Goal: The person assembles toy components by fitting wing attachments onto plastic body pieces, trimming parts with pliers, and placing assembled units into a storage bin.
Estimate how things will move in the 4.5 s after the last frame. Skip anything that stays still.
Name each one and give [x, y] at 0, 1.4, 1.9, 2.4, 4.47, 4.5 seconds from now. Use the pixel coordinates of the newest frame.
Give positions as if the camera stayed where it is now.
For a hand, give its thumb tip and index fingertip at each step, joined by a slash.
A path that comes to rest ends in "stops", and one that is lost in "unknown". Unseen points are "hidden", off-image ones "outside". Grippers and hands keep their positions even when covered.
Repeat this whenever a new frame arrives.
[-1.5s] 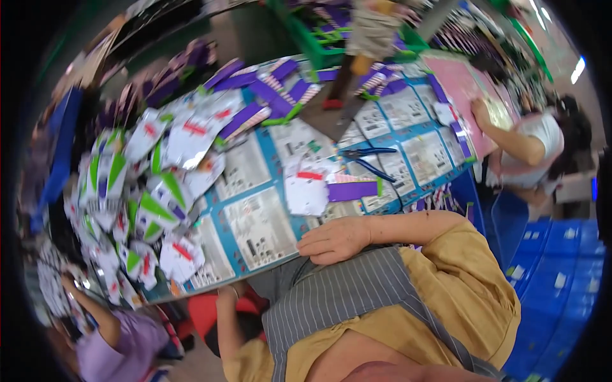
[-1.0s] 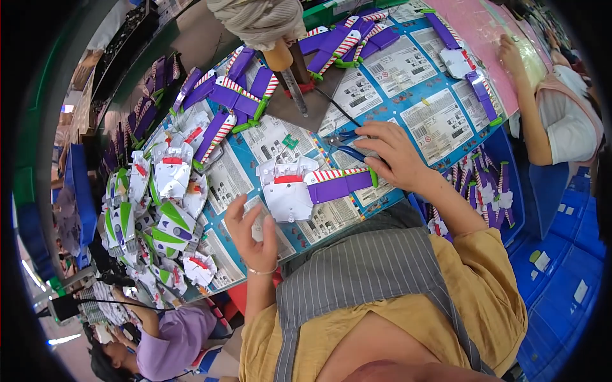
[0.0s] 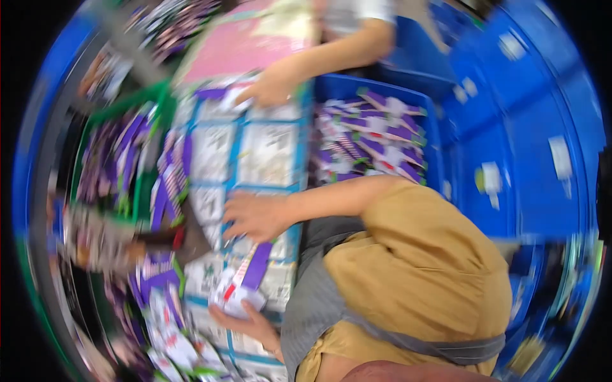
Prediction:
blue-handled pliers: hidden [252, 190] [255, 196] [256, 194] [233, 257] [234, 258]
left hand: [241, 300]/[211, 304] [236, 288]/[206, 300] [237, 287]/[208, 297] [241, 291]/[212, 302] [239, 305]/[236, 287] [239, 305]/[236, 287]
right hand: [255, 237]/[230, 238] [247, 197]/[232, 189] [248, 199]/[232, 196] [251, 196]/[235, 189] [252, 264]/[233, 262] [251, 263]/[233, 260]

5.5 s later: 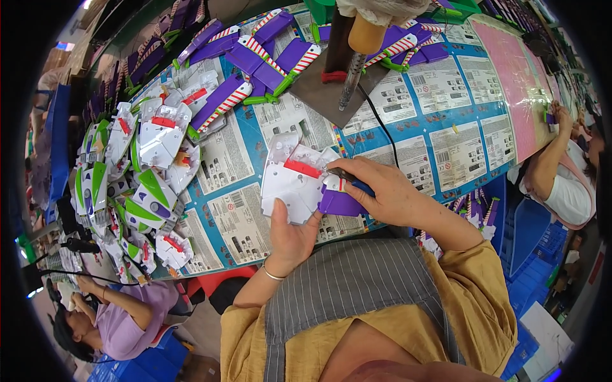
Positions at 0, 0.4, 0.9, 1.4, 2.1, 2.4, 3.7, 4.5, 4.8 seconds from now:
blue-handled pliers: [350, 178] [360, 164] [354, 159] [355, 130] [354, 118] [355, 119] [371, 161] [354, 182] [356, 186]
white toy body with purple wing: [295, 181] [299, 176] [296, 173] [300, 140] [299, 123] [300, 125] [330, 187] [336, 213] [338, 219]
purple striped toy wing: [219, 103] [219, 103] [219, 103] [219, 103] [219, 103] [219, 103] [219, 103] [282, 255] [294, 232]
left hand: [277, 197]/[291, 172] [322, 191]/[306, 168] [322, 187]/[300, 163] [321, 158]/[308, 137] [324, 138]/[306, 117] [327, 140]/[309, 119] [326, 219]/[315, 178] [275, 266]/[263, 246] [280, 219]/[283, 210]
right hand: [349, 189]/[334, 163] [365, 174]/[356, 151] [378, 167]/[369, 150] [375, 129]/[371, 125] [366, 127]/[366, 114] [366, 128]/[365, 114] [390, 156]/[389, 153] [364, 193]/[349, 175] [367, 198]/[352, 181]

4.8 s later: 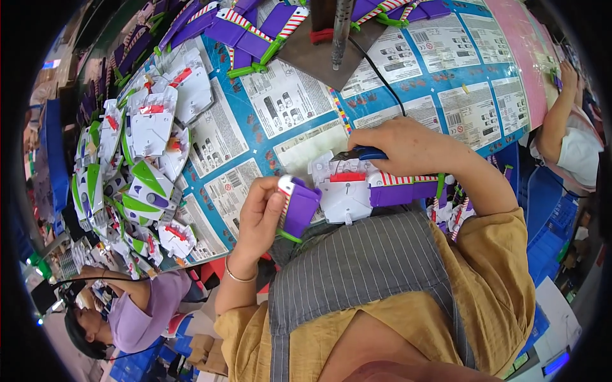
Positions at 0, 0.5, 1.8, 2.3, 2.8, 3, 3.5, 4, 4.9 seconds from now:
blue-handled pliers: [361, 154] [358, 158] [370, 151] [365, 158] [364, 160] [364, 157] [374, 153] [357, 133] [351, 79]
white toy body with purple wing: [344, 191] [348, 193] [354, 191] [354, 194] [353, 194] [354, 194] [345, 179] [347, 175] [327, 117]
purple striped toy wing: [298, 208] [305, 204] [315, 196] [315, 201] [314, 203] [315, 199] [283, 153] [281, 152] [269, 76]
left hand: [282, 196]/[284, 186] [303, 195]/[299, 183] [324, 183]/[308, 179] [322, 189]/[306, 184] [321, 190]/[305, 186] [323, 187]/[306, 182] [312, 159]/[330, 146] [324, 162]/[329, 145] [281, 89]/[302, 78]
right hand: [374, 166]/[357, 148] [374, 168]/[355, 151] [379, 161]/[360, 145] [377, 165]/[360, 152] [376, 169]/[360, 155] [377, 166]/[360, 150] [391, 158]/[379, 143] [387, 130]/[382, 121] [381, 86]/[363, 76]

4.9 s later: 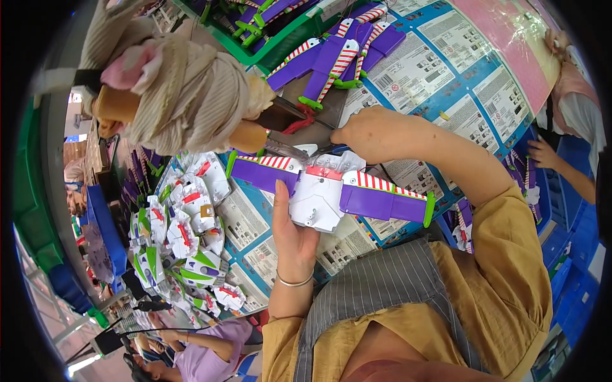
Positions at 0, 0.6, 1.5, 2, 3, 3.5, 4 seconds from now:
blue-handled pliers: [335, 149] [336, 151] [339, 151] hidden hidden hidden [427, 175]
white toy body with purple wing: [319, 194] [321, 196] [322, 199] [362, 231] [310, 201] [347, 220] [405, 204]
purple striped toy wing: [265, 172] [264, 176] [263, 179] [314, 222] [270, 196] [301, 212] [352, 179]
left hand: [275, 183]/[292, 165] [277, 187]/[294, 169] [278, 192]/[297, 172] [280, 240]/[280, 234] [176, 207]/[174, 204] [292, 242]/[277, 233] [288, 245]/[270, 226]
right hand: [362, 147]/[345, 141] [367, 151]/[343, 143] [365, 152]/[343, 145] [386, 191]/[385, 189] [326, 148]/[336, 144] [369, 180]/[366, 170] [429, 193]/[421, 167]

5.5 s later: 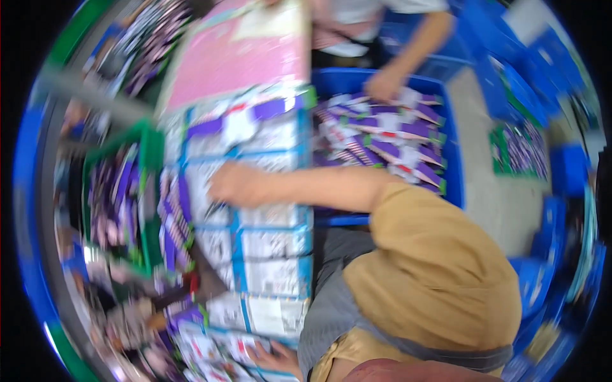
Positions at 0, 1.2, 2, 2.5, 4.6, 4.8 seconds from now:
blue-handled pliers: [216, 205] [193, 200] [292, 286] [291, 307] [248, 294] [242, 287]
white toy body with red clip: [256, 350] [260, 325] [255, 334] [274, 329] [255, 323] [243, 320]
purple striped toy wing: [176, 234] [174, 225] [264, 293] [272, 313] [273, 305] [269, 309]
left hand: [271, 341]/[255, 342] [291, 334]/[281, 330] [264, 335]/[240, 341] [267, 332]/[245, 326] [267, 320]/[252, 318] [258, 318]/[243, 313]
right hand: [224, 197]/[223, 195] [192, 193]/[180, 197] [291, 280]/[269, 290] [285, 299]/[276, 307] [252, 280]/[242, 279] [240, 272]/[236, 272]

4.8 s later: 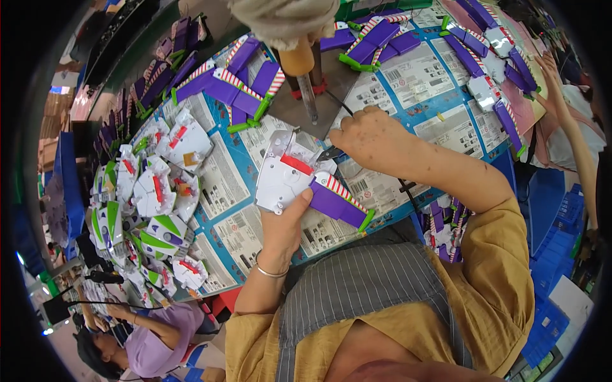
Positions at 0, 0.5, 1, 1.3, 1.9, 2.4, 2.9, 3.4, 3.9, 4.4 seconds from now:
blue-handled pliers: [332, 153] [331, 126] [331, 128] [332, 128] [340, 131] [363, 164] [372, 175] [343, 199] [336, 197] [358, 186]
white toy body with red clip: [287, 175] [276, 144] [275, 144] [279, 146] [287, 155] [323, 201] [322, 204] [325, 226] [329, 231] [321, 219]
purple striped toy wing: [338, 202] [336, 170] [338, 168] [344, 165] [351, 168] [371, 209] [370, 214] [375, 226] stops
purple striped toy wing: [233, 95] [233, 95] [233, 95] [233, 95] [233, 95] [234, 90] [251, 184] [294, 248] [295, 240] [263, 209]
left hand: [311, 194]/[291, 169] [296, 157]/[281, 137] [300, 159]/[281, 139] [305, 157]/[287, 140] [316, 171]/[295, 150] [251, 91]/[236, 74] [239, 174]/[234, 155] [282, 238]/[283, 233] [296, 231]/[288, 224] [282, 228]/[297, 213]
right hand: [353, 144]/[350, 139] [345, 132]/[341, 119] [339, 138]/[340, 123] [339, 138]/[341, 123] [351, 137]/[349, 126] [377, 172]/[360, 156] [374, 184]/[357, 159] [356, 202]/[323, 181] [352, 203]/[336, 191] [358, 200]/[342, 182]

